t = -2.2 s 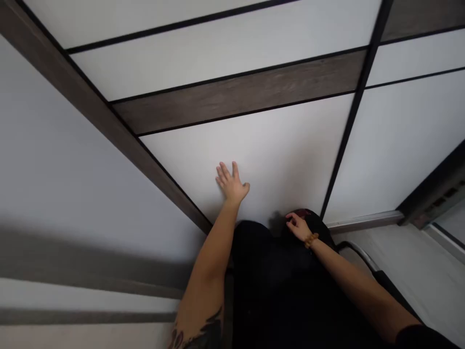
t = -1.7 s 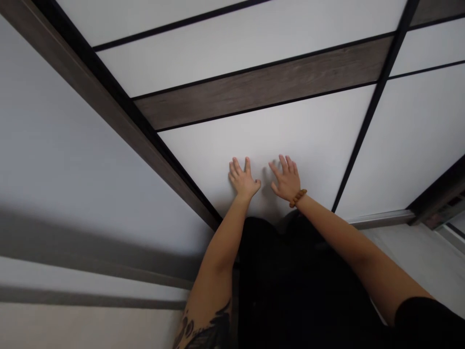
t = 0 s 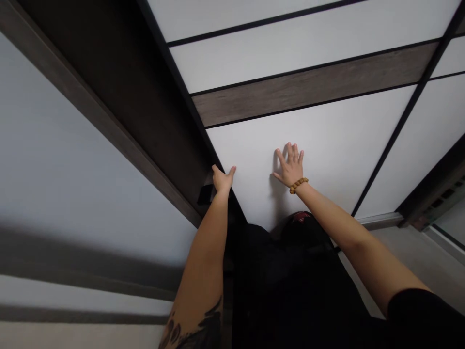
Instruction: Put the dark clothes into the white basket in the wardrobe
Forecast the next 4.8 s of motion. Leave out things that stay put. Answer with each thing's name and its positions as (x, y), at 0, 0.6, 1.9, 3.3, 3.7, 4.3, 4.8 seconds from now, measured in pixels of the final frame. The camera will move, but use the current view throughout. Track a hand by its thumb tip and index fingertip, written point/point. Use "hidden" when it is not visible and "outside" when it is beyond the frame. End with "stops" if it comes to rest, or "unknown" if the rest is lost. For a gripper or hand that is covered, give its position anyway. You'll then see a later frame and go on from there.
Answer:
white sliding wardrobe door with wood stripe: (309, 118) (317, 121) (308, 124) (289, 146) (289, 146) (289, 146) hidden
white perforated plastic basket: hidden (226, 175) (226, 175) (226, 175) (226, 175) (229, 162) (231, 151)
dark bundle of clothes: hidden hidden (267, 263) (261, 215) (237, 167) (239, 149) (239, 149)
right hand: (274, 173)/(276, 149) (257, 183)/(251, 160) (271, 176)/(265, 159) (256, 213)/(253, 196) (241, 167)/(242, 160) (239, 168)/(249, 158) (241, 155)/(248, 147)

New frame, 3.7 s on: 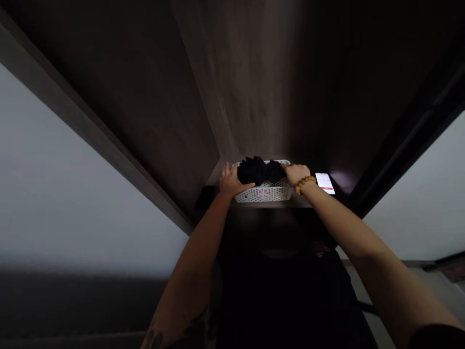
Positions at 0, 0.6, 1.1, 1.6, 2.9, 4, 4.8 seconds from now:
white sliding wardrobe door with wood stripe: (432, 184) (432, 184) hidden hidden outside outside outside
white perforated plastic basket: (263, 185) (261, 168) (259, 151) (259, 148) (272, 157) (272, 157) hidden
dark bundle of clothes: (260, 172) (263, 149) (263, 149) (263, 149) (263, 149) (263, 149) hidden
left hand: (253, 185)/(237, 163) (256, 175)/(241, 163) (256, 155)/(244, 148) (256, 150)/(243, 143) (275, 211)/(268, 195) (398, 160)/(419, 111) (338, 158)/(349, 109)
right hand: (281, 180)/(282, 169) (271, 178)/(284, 166) (269, 159)/(278, 150) (268, 154)/(277, 146) (385, 156)/(455, 124) (310, 181)/(314, 158) outside

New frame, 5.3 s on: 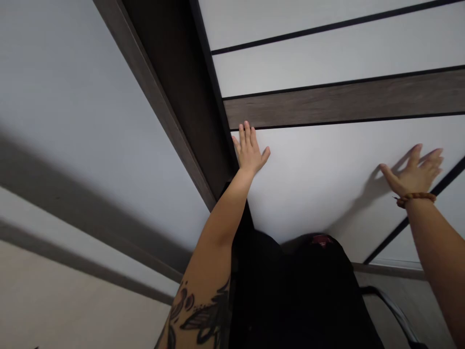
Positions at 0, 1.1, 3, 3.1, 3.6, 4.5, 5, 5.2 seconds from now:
white sliding wardrobe door with wood stripe: (341, 136) (338, 134) (402, 125) (402, 125) (402, 125) (402, 125) (375, 119) (370, 124)
left hand: (267, 147)/(253, 124) (271, 173)/(254, 152) (347, 129)/(343, 38) (321, 174)/(305, 125) (306, 245)/(289, 215) (284, 218)/(276, 206) (289, 201)/(272, 182) (285, 202)/(270, 183)
right hand: (379, 165)/(419, 148) (366, 169)/(396, 149) outside (417, 172)/outside (353, 246)/(355, 215) (347, 223)/(344, 212) (327, 192)/(331, 169) (329, 192)/(333, 169)

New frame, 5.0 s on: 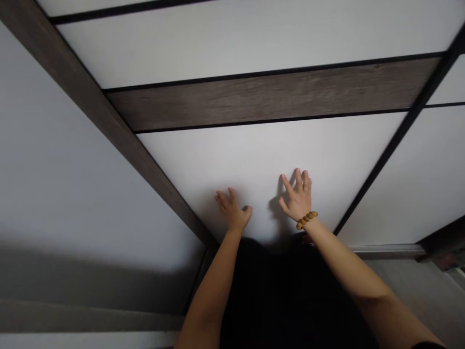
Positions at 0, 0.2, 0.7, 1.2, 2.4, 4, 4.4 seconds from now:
white sliding wardrobe door with wood stripe: (269, 134) (270, 139) (253, 141) (258, 141) (237, 142) (285, 141) (297, 150)
left hand: (249, 209)/(230, 190) (244, 210)/(227, 191) (206, 191)/(170, 186) (202, 190)/(166, 185) (226, 191)/(221, 186) (217, 217)/(217, 207) (213, 208)/(212, 196)
right hand: (282, 198)/(283, 175) (285, 197)/(285, 175) (289, 198)/(290, 177) (259, 201)/(263, 178) (238, 200)/(242, 181) (266, 169)/(265, 157) (270, 168)/(286, 152)

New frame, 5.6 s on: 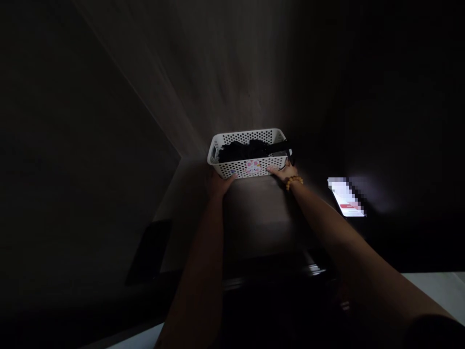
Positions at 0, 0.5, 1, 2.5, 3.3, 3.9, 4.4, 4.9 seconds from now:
white perforated plastic basket: (248, 154) (254, 171) (276, 237) outside stops
dark bundle of clothes: (248, 150) (248, 150) (248, 150) outside hidden hidden hidden hidden
right hand: (269, 168)/(279, 158) (277, 185)/(285, 174) (301, 241)/(308, 219) unknown

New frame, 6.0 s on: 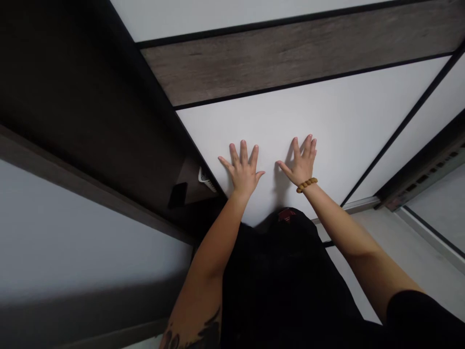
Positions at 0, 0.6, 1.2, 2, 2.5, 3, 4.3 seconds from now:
white sliding wardrobe door with wood stripe: (312, 97) (299, 104) (292, 106) (281, 105) (281, 105) (281, 105) (295, 106)
left hand: (270, 174)/(258, 145) (254, 178)/(243, 153) (277, 207)/(279, 214) (270, 212)/(283, 229) (283, 211)/(285, 230) (268, 196)/(253, 181) (256, 181)/(238, 158)
right hand: (280, 162)/(297, 137) (323, 158)/(348, 134) (316, 171)/(329, 149) (316, 200)/(318, 221) (310, 205)/(315, 218) (311, 215)/(310, 212) (295, 161)/(300, 135)

